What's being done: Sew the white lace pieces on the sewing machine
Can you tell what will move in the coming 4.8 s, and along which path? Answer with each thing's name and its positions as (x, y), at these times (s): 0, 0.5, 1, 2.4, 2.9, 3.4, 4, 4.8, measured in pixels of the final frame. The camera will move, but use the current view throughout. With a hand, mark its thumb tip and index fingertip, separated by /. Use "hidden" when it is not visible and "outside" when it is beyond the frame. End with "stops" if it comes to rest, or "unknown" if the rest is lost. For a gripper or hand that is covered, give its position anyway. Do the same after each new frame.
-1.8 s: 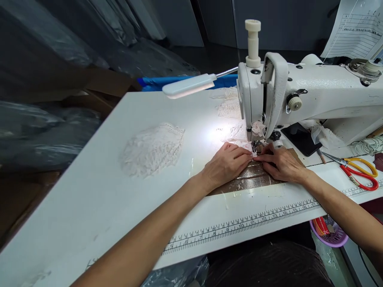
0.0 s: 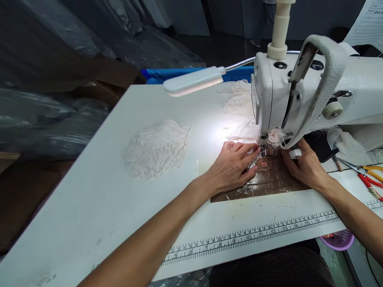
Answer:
white lace piece: hidden hidden hidden (227, 180) (223, 180) (247, 203) (244, 225) (253, 170)

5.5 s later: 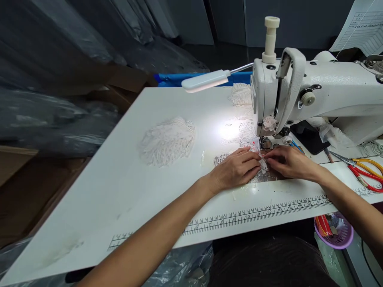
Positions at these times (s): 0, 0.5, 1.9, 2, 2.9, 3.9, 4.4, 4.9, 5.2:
white lace piece: (247, 163) (249, 161) (251, 165) (251, 165) (248, 164) (250, 158) (250, 158) stops
left hand: (259, 166)/(261, 167) (257, 163)/(260, 165) (257, 162)/(260, 157) (257, 163)/(260, 157) (257, 158)/(260, 151) stops

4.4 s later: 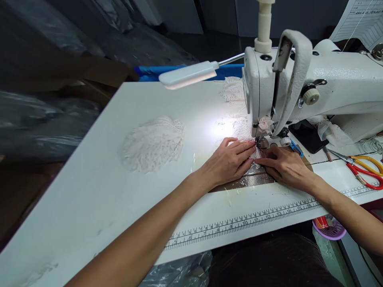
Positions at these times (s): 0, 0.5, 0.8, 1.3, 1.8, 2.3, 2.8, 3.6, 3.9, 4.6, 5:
white lace piece: (247, 159) (247, 158) (248, 157) (248, 156) (247, 152) (248, 151) (248, 147) stops
left hand: (252, 158)/(258, 150) (253, 158)/(258, 150) (252, 157)/(258, 151) (252, 156)/(256, 153) (251, 153)/(256, 151) (252, 149)/(256, 146) (251, 147)/(252, 148) (256, 150)/(256, 153) (256, 151)/(256, 154) (256, 156)/(256, 156) (255, 156)/(256, 156)
right hand: (265, 164)/(254, 160) (264, 163)/(253, 159) (265, 163)/(253, 159) (265, 162)/(254, 159) (264, 160)/(253, 155) (265, 157)/(256, 151) (273, 151)/(266, 153) (271, 152)/(263, 149) (269, 155)/(259, 149) (276, 148)/(266, 147) (271, 155)/(260, 151)

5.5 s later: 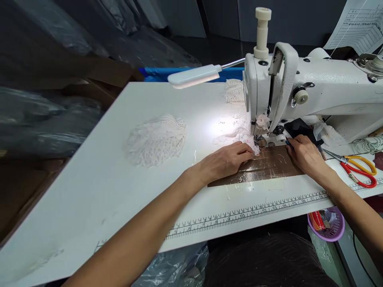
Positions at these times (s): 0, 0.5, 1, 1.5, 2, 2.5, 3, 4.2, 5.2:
white lace piece: (243, 142) (239, 138) (239, 142) (238, 142) (238, 142) (243, 152) (241, 151) (244, 148) (244, 146)
blue thread snips: (290, 144) (273, 163) (260, 145) (259, 144) (261, 144) hidden hidden (293, 144) (293, 144)
left hand: (248, 156)/(252, 161) (256, 148)/(253, 144) (251, 145)/(248, 137) (250, 145)/(248, 137) (252, 146)/(249, 135) (248, 137)/(248, 141) (247, 141)/(245, 145) (254, 149)/(255, 151) (254, 148)/(253, 151)
right hand: (287, 146)/(288, 146) (270, 165)/(270, 160) (257, 144)/(263, 146) (255, 145)/(260, 146) (254, 145)/(260, 147) (274, 144)/(275, 142) (274, 143)/(270, 142) (269, 149)/(260, 147) (270, 150)/(260, 148)

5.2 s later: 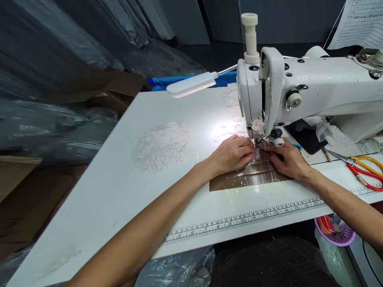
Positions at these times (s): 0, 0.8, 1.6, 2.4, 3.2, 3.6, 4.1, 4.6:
white lace piece: (244, 150) (245, 148) (244, 145) (240, 140) stops
right hand: (271, 153)/(261, 151) (267, 155)/(256, 152) (267, 158)/(255, 156) (265, 157)/(255, 155) (267, 144)/(268, 153) (268, 143)/(267, 153) (271, 139)/(271, 151) (270, 146)/(269, 152)

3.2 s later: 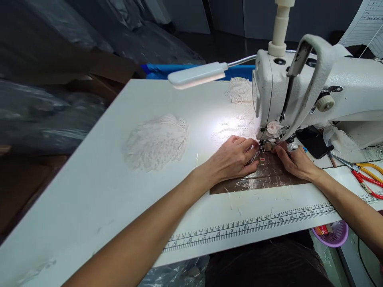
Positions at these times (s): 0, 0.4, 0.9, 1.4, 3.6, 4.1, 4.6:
white lace piece: (247, 140) (246, 139) (246, 139) (247, 138) (242, 132) stops
white lace piece: hidden hidden hidden hidden (154, 138) (201, 185) (236, 191)
left hand: (258, 160)/(258, 150) (257, 159)/(259, 151) (258, 159)/(260, 151) (258, 159)/(260, 151) (156, 149)/(155, 154) (194, 163)/(194, 162) (246, 176)/(243, 179)

